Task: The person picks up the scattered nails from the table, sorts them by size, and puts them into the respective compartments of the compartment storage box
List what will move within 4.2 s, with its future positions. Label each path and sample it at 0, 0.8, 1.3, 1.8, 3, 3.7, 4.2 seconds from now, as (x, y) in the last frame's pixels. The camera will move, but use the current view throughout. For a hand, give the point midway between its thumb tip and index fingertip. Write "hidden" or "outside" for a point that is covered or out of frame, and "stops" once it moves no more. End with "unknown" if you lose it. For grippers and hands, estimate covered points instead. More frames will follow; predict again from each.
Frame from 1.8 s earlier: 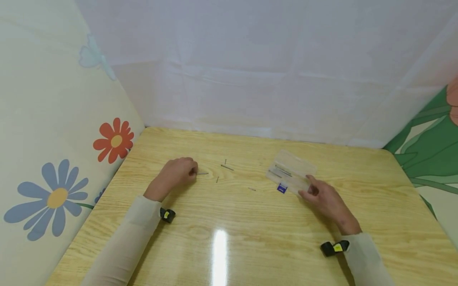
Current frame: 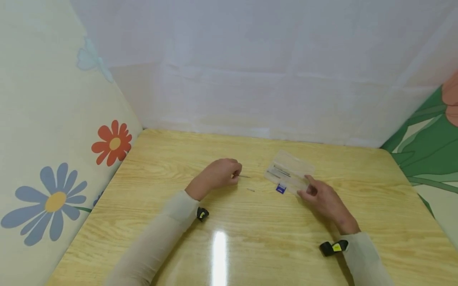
long metal nail: (245, 176) (265, 175) (274, 175) (276, 176) hidden hidden hidden
left hand: (227, 176) (248, 176) (256, 172) (263, 171) (227, 172) (212, 167) (213, 167)

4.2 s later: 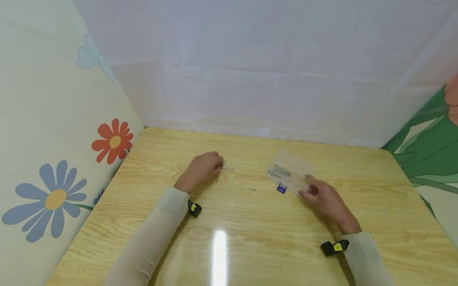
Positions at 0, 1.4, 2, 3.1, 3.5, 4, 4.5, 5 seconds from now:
long metal nail: (228, 168) (232, 166) (249, 167) (276, 176) hidden hidden hidden hidden
left hand: (213, 166) (217, 168) (233, 168) (263, 170) (250, 171) (225, 173) (207, 178) (204, 180)

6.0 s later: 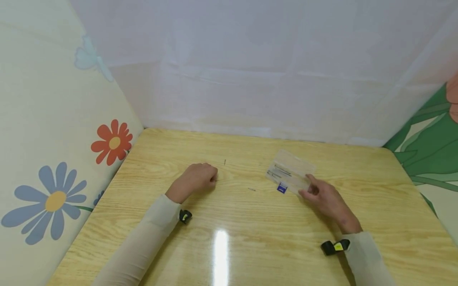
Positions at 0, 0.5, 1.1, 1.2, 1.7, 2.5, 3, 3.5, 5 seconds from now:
short metal nail: (217, 180) (221, 179) (242, 177) (247, 177) (270, 178) (296, 177) hidden hidden hidden
left hand: (201, 181) (207, 180) (227, 178) (232, 177) (255, 178) (281, 179) (268, 181) (245, 184) (244, 190)

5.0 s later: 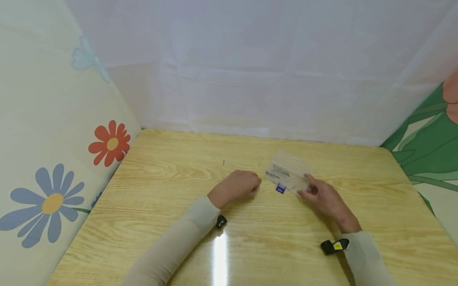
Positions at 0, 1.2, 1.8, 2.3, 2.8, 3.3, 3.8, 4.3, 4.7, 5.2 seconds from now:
short metal nail: (257, 189) (270, 185) (285, 182) (296, 181) hidden hidden hidden hidden hidden hidden
left hand: (244, 190) (254, 185) (271, 182) (283, 180) (282, 178) (261, 172) (230, 165) (220, 159) (217, 162) (214, 163)

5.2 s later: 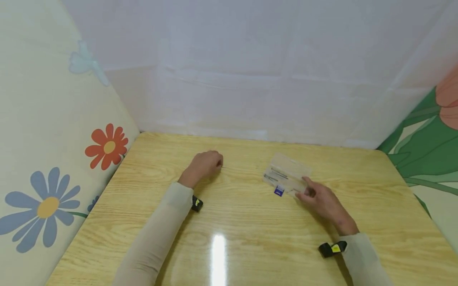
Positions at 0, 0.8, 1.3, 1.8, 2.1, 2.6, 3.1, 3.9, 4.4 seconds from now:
short metal nail: (220, 166) (223, 169) (225, 168) (234, 170) (249, 170) (269, 174) (286, 179) (289, 179) hidden
left hand: (212, 166) (212, 169) (214, 169) (223, 170) (237, 170) (256, 174) (273, 180) (278, 177) (257, 175)

